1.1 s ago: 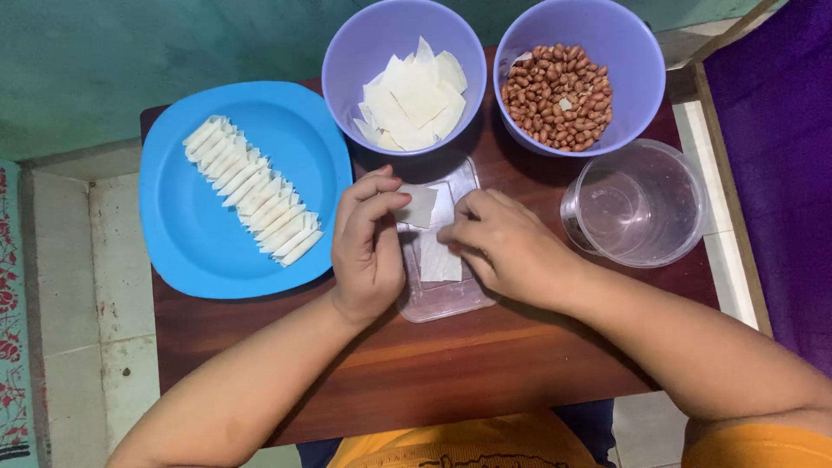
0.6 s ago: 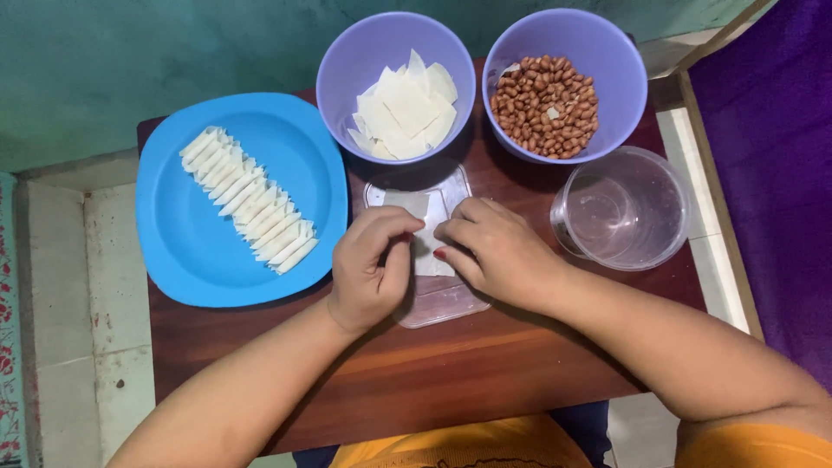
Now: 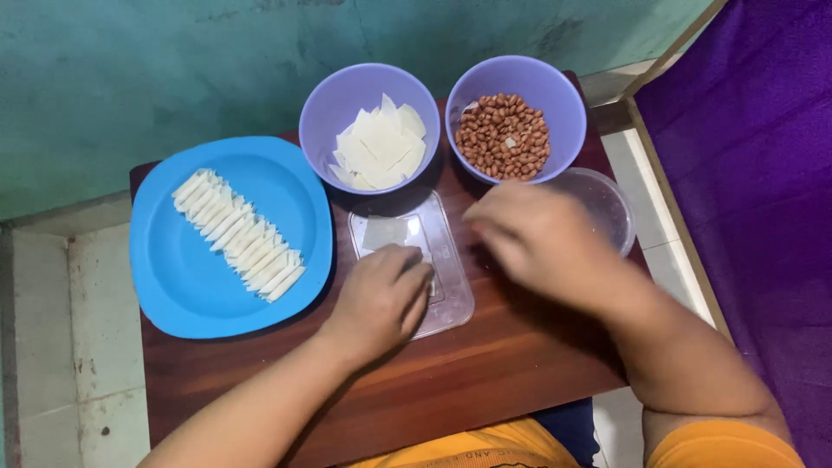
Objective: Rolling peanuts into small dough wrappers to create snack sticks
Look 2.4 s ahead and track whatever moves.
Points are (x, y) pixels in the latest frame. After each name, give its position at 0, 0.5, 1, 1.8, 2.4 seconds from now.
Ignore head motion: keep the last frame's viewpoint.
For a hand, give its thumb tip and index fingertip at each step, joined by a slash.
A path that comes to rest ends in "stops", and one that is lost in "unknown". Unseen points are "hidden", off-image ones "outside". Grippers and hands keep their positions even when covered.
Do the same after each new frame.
left hand: (428, 282)/(429, 267) (444, 299)/(422, 290) (442, 298)/(423, 291) (427, 292)/(426, 286) (424, 294)/(427, 281)
right hand: (479, 228)/(468, 226) (567, 120)/(540, 110) (523, 158)/(511, 145) (547, 135)/(525, 135) (537, 125)/(518, 125)

